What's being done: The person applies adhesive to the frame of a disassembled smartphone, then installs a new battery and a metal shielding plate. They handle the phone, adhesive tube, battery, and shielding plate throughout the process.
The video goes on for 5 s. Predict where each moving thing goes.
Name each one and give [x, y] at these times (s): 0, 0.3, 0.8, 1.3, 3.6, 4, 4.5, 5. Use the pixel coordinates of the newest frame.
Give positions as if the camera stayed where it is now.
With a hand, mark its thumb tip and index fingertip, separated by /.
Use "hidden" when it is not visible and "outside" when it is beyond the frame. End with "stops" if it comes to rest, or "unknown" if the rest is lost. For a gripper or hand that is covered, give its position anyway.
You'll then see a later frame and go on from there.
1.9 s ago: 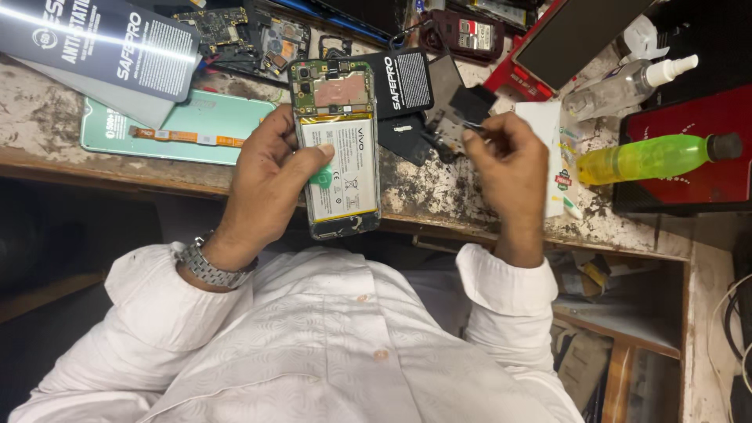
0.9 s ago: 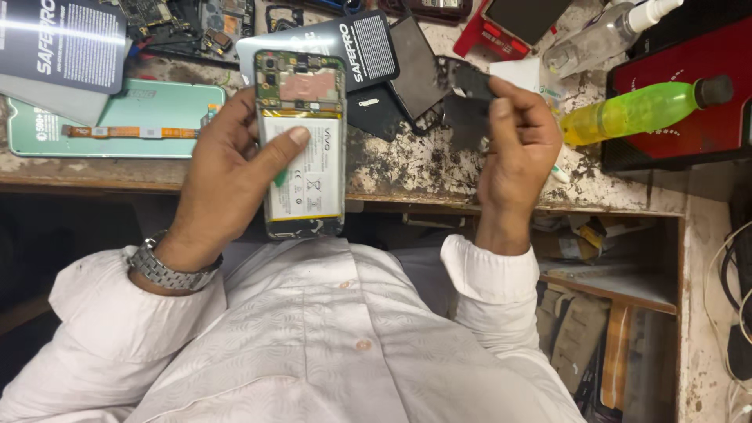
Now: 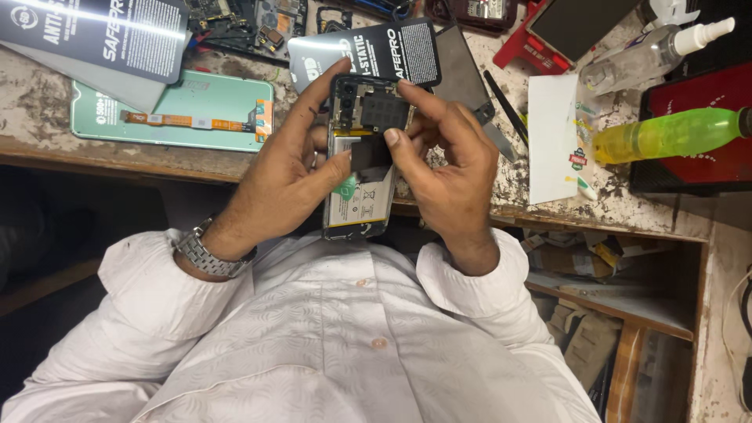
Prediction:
opened Vivo smartphone with white battery: [363, 159] [361, 160] [355, 162] [349, 172] [284, 134] [291, 132] [305, 125] [321, 128]
small black and metal shielding plate: [370, 109] [369, 109] [365, 113] [362, 125] [267, 71] [274, 69] [280, 65] [300, 63]
black phone frame with metallic panel: [456, 65] [456, 65] [456, 65] [456, 65] [456, 65] [443, 64] [460, 61] [338, 117]
left hand: [348, 159]/[338, 65] [329, 148]/[339, 78] [329, 120]/[347, 114] [333, 131]/[345, 126] [279, 135]/[264, 62] [284, 147]/[271, 53] [286, 143]/[277, 44] [267, 104]/[230, 29]
right hand: [392, 135]/[405, 88] [390, 131]/[399, 84] [389, 127]/[404, 72] [396, 121]/[398, 111] [437, 69]/[471, 7] [429, 119]/[464, 51] [457, 111]/[484, 54] [351, 186]/[378, 118]

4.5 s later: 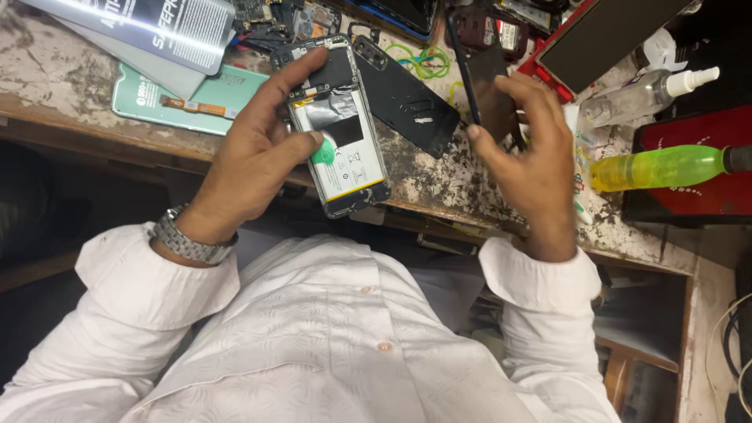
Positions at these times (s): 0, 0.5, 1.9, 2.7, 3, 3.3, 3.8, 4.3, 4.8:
opened Vivo smartphone with white battery: [335, 127] [350, 131] [363, 140] [368, 127] stops
small black and metal shielding plate: [320, 71] [338, 71] [352, 86] [356, 80] [356, 81] [358, 75] stops
black phone frame with metallic panel: [484, 82] [376, 114] [346, 122] [341, 112] [338, 115] [338, 106] [338, 110] [340, 109] [334, 107]
left hand: [316, 143]/[319, 52] [306, 103]/[278, 34] [342, 136]/[309, 51] [345, 132]/[306, 43] [346, 137]/[305, 44] [349, 141]/[303, 41] [347, 139]/[301, 40] [346, 140]/[301, 40] [350, 143]/[308, 44]
right hand: [473, 130]/[502, 80] [372, 188]/[407, 125] [348, 165]/[350, 114] [342, 188]/[364, 103] [345, 188]/[365, 102] [345, 179]/[364, 101] [343, 184]/[366, 98] [345, 185]/[363, 95] [347, 191]/[358, 94]

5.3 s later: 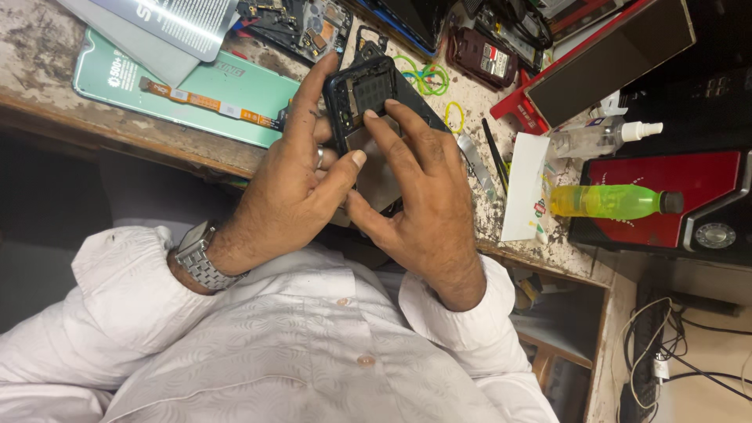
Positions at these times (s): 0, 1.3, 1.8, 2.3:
right hand: [351, 196]/[371, 116] [351, 181]/[376, 116] [349, 182]/[366, 116] [376, 179]/[410, 128]

